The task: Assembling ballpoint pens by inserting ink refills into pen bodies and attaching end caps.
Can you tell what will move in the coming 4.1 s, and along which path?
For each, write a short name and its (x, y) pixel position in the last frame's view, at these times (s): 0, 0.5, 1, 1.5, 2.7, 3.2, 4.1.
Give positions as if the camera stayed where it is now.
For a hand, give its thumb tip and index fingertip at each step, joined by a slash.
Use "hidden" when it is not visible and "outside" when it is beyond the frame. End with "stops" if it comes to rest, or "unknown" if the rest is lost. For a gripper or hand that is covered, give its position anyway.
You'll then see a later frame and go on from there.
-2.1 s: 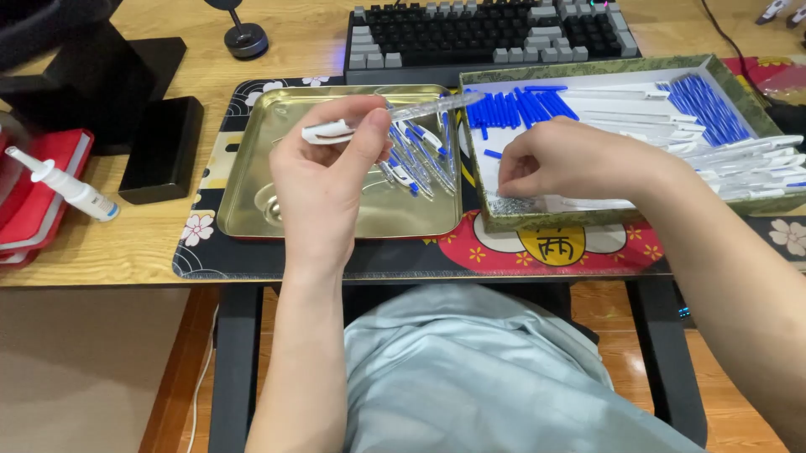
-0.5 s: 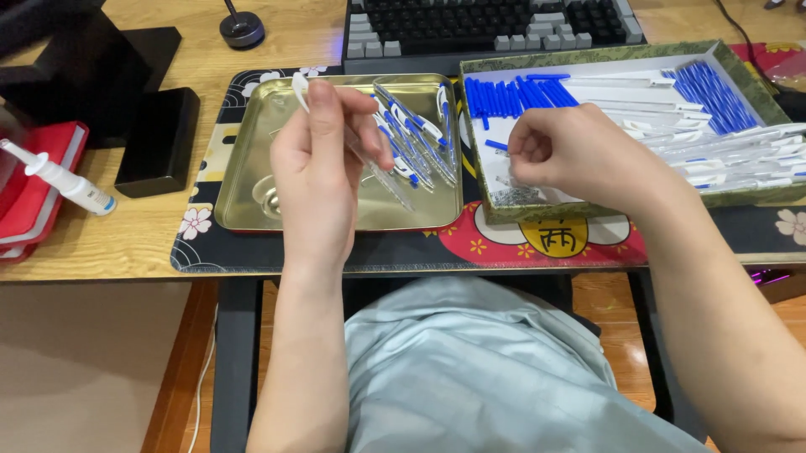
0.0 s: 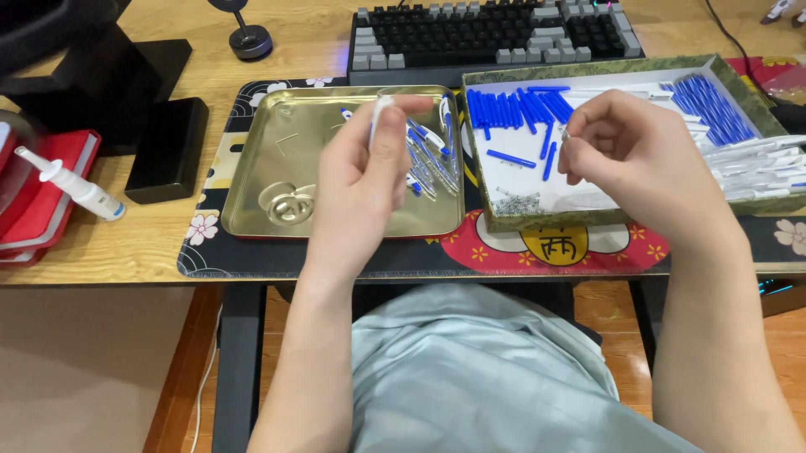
clear pen body with white clip: (379, 126) (454, 191) (462, 201) (462, 199) (443, 178) (434, 168) (427, 179)
small metal spring: (565, 135) (532, 151) (518, 179) (520, 172) hidden hidden hidden
thin blue ink refill: hidden hidden hidden hidden hidden (688, 102) (664, 33)
left hand: (393, 111)/(434, 110) (498, 175)/(511, 173) (514, 178)/(520, 195) (518, 187)/(526, 187) (481, 165)/(495, 158) (462, 156)/(481, 148) (465, 158)/(472, 157)
right hand: (568, 150)/(569, 145) (541, 168)/(539, 159) (530, 193)/(526, 186) (532, 175)/(529, 177) (576, 119)/(576, 123) (690, 74)/(721, 104) (677, 49)/(667, 23)

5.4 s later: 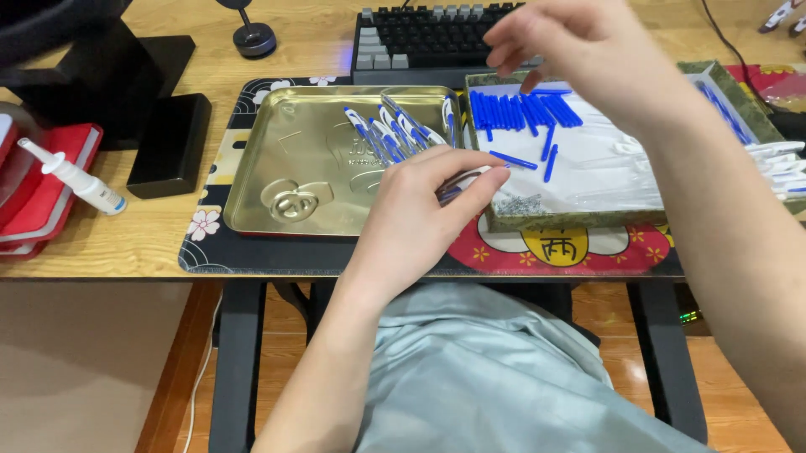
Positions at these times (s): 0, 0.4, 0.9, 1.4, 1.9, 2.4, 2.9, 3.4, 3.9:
right hand: (516, 25)/(492, 46) (483, 121)/(477, 106) (498, 108)/(496, 113) (505, 112)/(498, 115) (510, 109)/(503, 115) (508, 118)/(506, 117) (509, 119)/(508, 118) (512, 120)/(507, 118) (516, 119)/(515, 126)

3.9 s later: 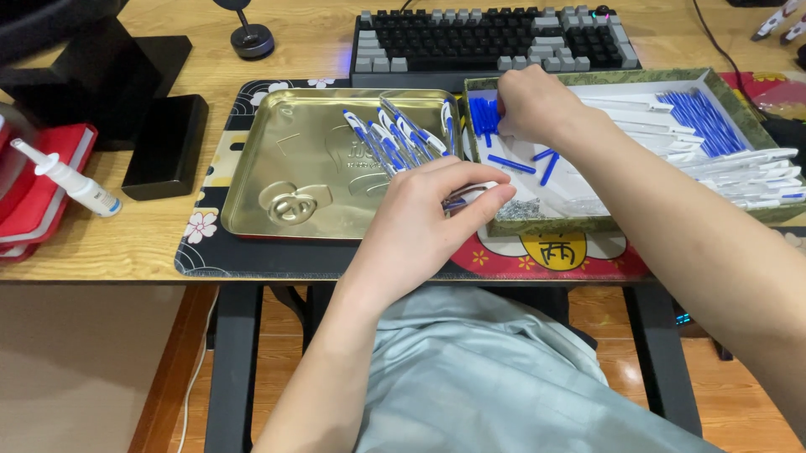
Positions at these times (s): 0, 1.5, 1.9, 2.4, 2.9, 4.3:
clear pen body with white clip: (450, 200) (452, 196) (459, 206) (457, 200) (458, 199) (488, 204)
blue pen end cap: (502, 116) (586, 156) (564, 162) (535, 159) (538, 155) (526, 209)
left hand: (507, 190)/(511, 187) (504, 172)/(515, 167) (518, 185)/(527, 176) (511, 179)/(513, 169) (508, 178)/(517, 168) (503, 209)/(516, 202)
right hand: (516, 123)/(515, 130) (547, 159)/(541, 146) (542, 169)/(524, 178) (560, 141)/(556, 143) (548, 152)/(573, 136) (558, 217)/(546, 216)

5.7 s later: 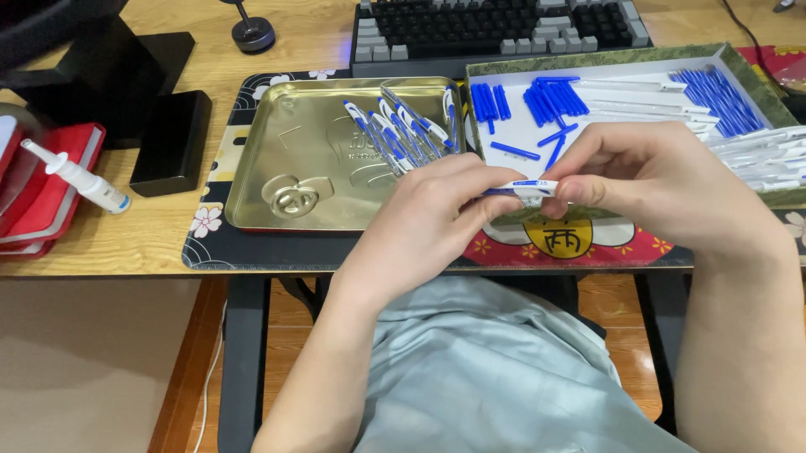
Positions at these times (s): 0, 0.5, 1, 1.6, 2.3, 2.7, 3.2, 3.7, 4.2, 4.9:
clear pen body with white clip: (491, 193) (504, 184) (484, 191) (487, 197) (500, 197) (488, 190) (488, 186) (484, 178) (458, 168) (271, 137)
blue pen end cap: (519, 189) (544, 182) (527, 184) (525, 184) (535, 184) (529, 181) (540, 181) (531, 163) (506, 158) (281, 121)
left hand: (514, 202)/(527, 185) (511, 199)/(533, 178) (515, 196)/(521, 188) (518, 200)/(506, 195) (524, 205)/(513, 207) (516, 198)/(503, 191) (510, 192)/(502, 188) (510, 180)/(495, 182) (488, 171)/(481, 166) (268, 142)/(272, 124)
right hand: (554, 192)/(549, 188) (585, 154)/(554, 169) (570, 167)/(534, 179) (566, 167)/(535, 175) (559, 172)/(528, 180) (551, 178)/(524, 179) (543, 199)/(524, 183) (558, 166)/(551, 206) (555, 159)/(534, 184) (571, 144)/(564, 191)

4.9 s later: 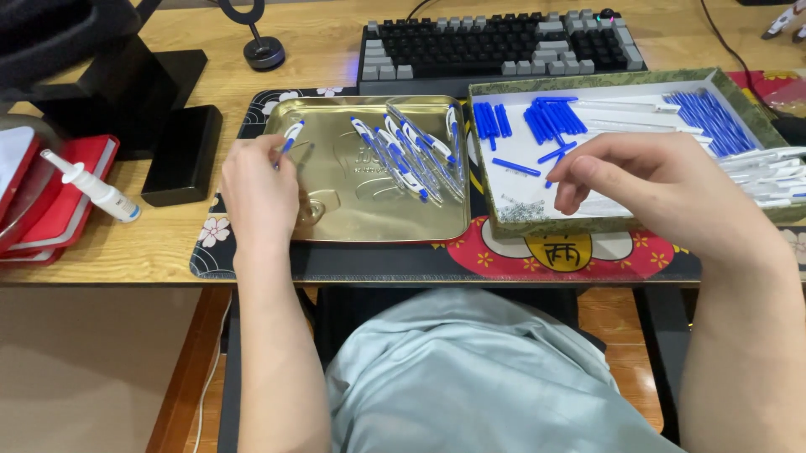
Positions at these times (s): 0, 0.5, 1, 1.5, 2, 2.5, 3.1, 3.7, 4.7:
clear pen body with white clip: (281, 151) (354, 158) (368, 147) stops
blue pen end cap: (291, 136) (358, 142) (365, 137) stops
clear pen body with white clip: hidden hidden (620, 169) (620, 169) (620, 169) (620, 169) (620, 165) (622, 169) (641, 136)
left hand: (277, 156)/(281, 138) (355, 164)/(355, 155) (391, 167)/(379, 170) (384, 165)/(377, 155) (388, 164)/(384, 152) (390, 164)/(387, 153) (390, 162)/(388, 151) (396, 165)/(395, 152) (398, 165)/(399, 155)
right hand: (571, 162)/(563, 206) (575, 163)/(567, 205) (636, 132)/(631, 148) (614, 161)/(615, 153) (623, 159)/(621, 160) (612, 160)/(612, 161) (589, 160)/(591, 147) (601, 177)/(596, 177) (611, 143)/(607, 134)

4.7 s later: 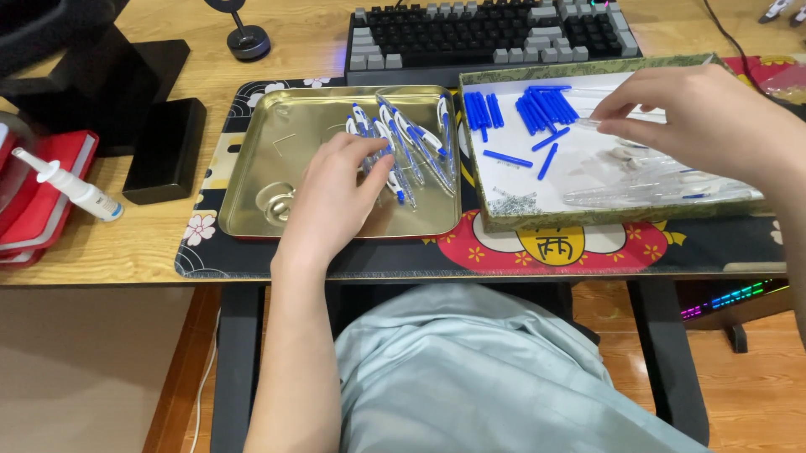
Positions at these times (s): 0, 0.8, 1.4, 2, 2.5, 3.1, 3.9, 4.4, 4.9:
clear pen body with white clip: (636, 123) (475, 127) (339, 107) (352, 133) (348, 142) (352, 117) (368, 118) (373, 130) (378, 133)
small metal spring: hidden hidden hidden (508, 198) (504, 164) stops
left hand: (386, 157)/(388, 146) (447, 147)/(456, 117) (316, 91)/(325, 88) (328, 96)/(351, 112) (358, 104)/(363, 89) (365, 108)/(368, 96) (376, 114)/(385, 108) (390, 125)/(379, 119) (399, 131)/(387, 121)
right hand: (605, 130)/(601, 122) (518, 120)/(510, 114) (501, 196)/(500, 204) (517, 189)/(522, 203) (519, 171)/(520, 178) (525, 163)/(523, 172) (520, 166)/(521, 176) (519, 172)/(519, 177) (522, 173)/(519, 181)

